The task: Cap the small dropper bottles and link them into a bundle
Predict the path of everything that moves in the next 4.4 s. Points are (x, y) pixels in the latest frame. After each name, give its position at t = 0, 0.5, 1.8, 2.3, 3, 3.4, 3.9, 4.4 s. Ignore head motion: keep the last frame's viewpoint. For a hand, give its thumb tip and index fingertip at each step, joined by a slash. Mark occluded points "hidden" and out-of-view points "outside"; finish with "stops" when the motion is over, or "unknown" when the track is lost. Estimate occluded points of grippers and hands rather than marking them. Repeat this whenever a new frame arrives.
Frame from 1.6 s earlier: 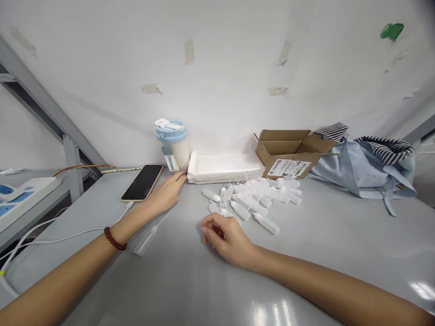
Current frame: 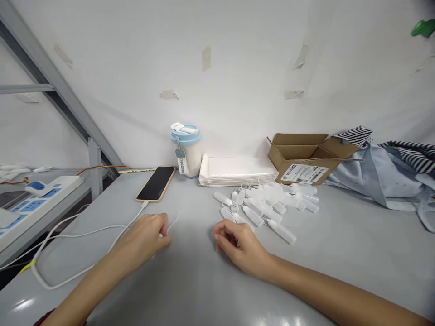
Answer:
small translucent dropper bottle: (187, 237) (207, 234) (219, 222) (216, 223) (217, 220) (216, 220) (217, 222) (217, 223)
left hand: (161, 236)/(160, 237) (215, 230)/(209, 228) (213, 221)/(214, 221) (212, 229)/(212, 218) (212, 220)/(214, 218) (212, 218)/(214, 220) (213, 221)/(216, 227) (213, 220)/(210, 240)
right hand: (218, 237)/(214, 241) (210, 242)/(211, 229) (218, 229)/(210, 230) (220, 224)/(223, 246) (221, 220)/(219, 238) (221, 217)/(219, 235) (222, 218)/(215, 230) (221, 220)/(219, 237)

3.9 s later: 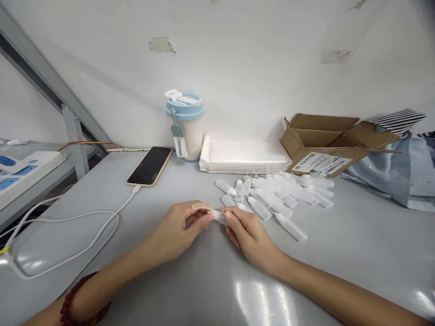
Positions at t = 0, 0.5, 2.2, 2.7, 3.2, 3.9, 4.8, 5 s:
small translucent dropper bottle: (221, 217) (221, 219) (227, 228) (226, 214) (229, 212) (226, 216) (224, 221) (226, 218)
left hand: (215, 214)/(218, 220) (215, 213)/(210, 234) (216, 231)/(216, 236) (214, 210)/(213, 206) (208, 203)/(209, 210) (209, 208)/(211, 212) (213, 212)/(214, 214) (210, 204)/(212, 219)
right hand: (226, 212)/(216, 223) (224, 213)/(221, 231) (228, 209)/(227, 223) (228, 208)/(227, 220) (233, 204)/(233, 218) (229, 209)/(229, 222) (224, 215)/(223, 226) (228, 210)/(228, 225)

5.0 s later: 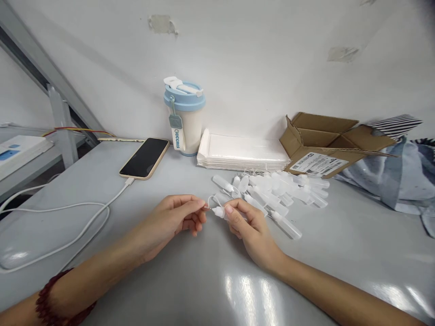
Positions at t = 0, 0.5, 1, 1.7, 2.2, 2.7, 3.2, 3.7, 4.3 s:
small translucent dropper bottle: (223, 214) (220, 216) (219, 217) (219, 214) (218, 215) (218, 212) (205, 204) (198, 212) (192, 215)
small translucent dropper bottle: (222, 198) (222, 198) (222, 198) (222, 198) (222, 198) (222, 198) (220, 198) (213, 207) (212, 209)
left hand: (207, 200)/(209, 215) (209, 207)/(202, 224) (211, 208)/(202, 225) (207, 202)/(204, 221) (207, 204)/(200, 225) (206, 201)/(197, 219) (193, 187)/(186, 204) (203, 199)/(202, 192) (198, 212)/(201, 207)
right hand: (226, 206)/(225, 221) (221, 208)/(221, 221) (221, 210)/(221, 223) (223, 208)/(220, 221) (222, 209)/(217, 219) (224, 208)/(218, 214) (221, 220)/(215, 203) (224, 224)/(208, 215) (222, 216)/(217, 212)

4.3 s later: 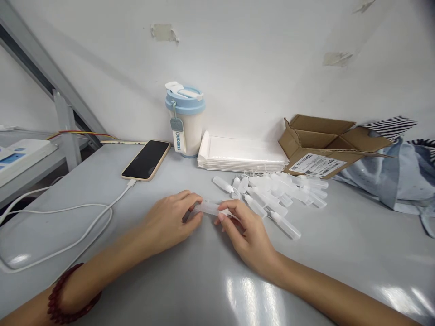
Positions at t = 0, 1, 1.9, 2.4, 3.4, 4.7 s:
small translucent dropper bottle: (193, 216) (193, 222) (195, 224) stops
small translucent dropper bottle: (212, 209) (215, 208) (226, 206) (225, 209) stops
left hand: (199, 212)/(201, 208) (214, 217)/(208, 219) (203, 197)/(203, 201) (201, 192)/(202, 202) (205, 199)/(204, 215) (206, 200)/(204, 214)
right hand: (223, 216)/(217, 212) (221, 214)/(217, 211) (233, 204)/(222, 206) (234, 204)/(223, 210) (231, 207)/(219, 210) (231, 207)/(218, 213)

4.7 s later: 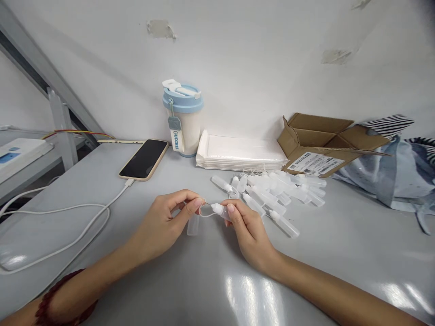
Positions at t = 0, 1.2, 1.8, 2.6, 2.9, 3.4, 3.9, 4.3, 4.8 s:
small translucent dropper bottle: (193, 225) (193, 225) (193, 225) (193, 225) (193, 225) (194, 219) (203, 211) (209, 204) (205, 204)
small translucent dropper bottle: (222, 211) (220, 215) (220, 215) (221, 218) (221, 214) (206, 213) (220, 207) (225, 215) (239, 227)
left hand: (204, 200)/(202, 214) (204, 206)/(202, 220) (201, 198)/(203, 208) (206, 206)/(205, 222) (211, 207)/(208, 215) (198, 194)/(199, 188) (213, 232)/(224, 215) (212, 222)/(219, 212) (208, 222)/(214, 223)
right hand: (230, 206)/(217, 213) (226, 211)/(215, 216) (226, 213)/(215, 213) (224, 216)/(215, 216) (226, 213)/(217, 212) (215, 232)/(212, 217) (228, 222)/(230, 215) (220, 220)/(227, 216) (236, 232)/(230, 220)

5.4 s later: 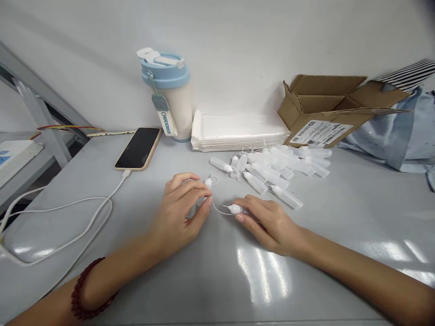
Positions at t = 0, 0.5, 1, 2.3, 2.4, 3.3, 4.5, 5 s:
left hand: (208, 199)/(214, 200) (212, 207)/(221, 208) (214, 209)/(223, 211) (215, 216)/(225, 221) (215, 216)/(226, 222) (215, 206)/(220, 212) (217, 214)/(223, 213) (213, 209)/(222, 215)
right hand: (241, 216)/(230, 207) (242, 217)/(230, 209) (242, 218)/(231, 212) (238, 227)/(229, 216) (238, 227)/(229, 217) (237, 224)/(232, 204) (246, 216)/(233, 203) (246, 215)/(234, 203)

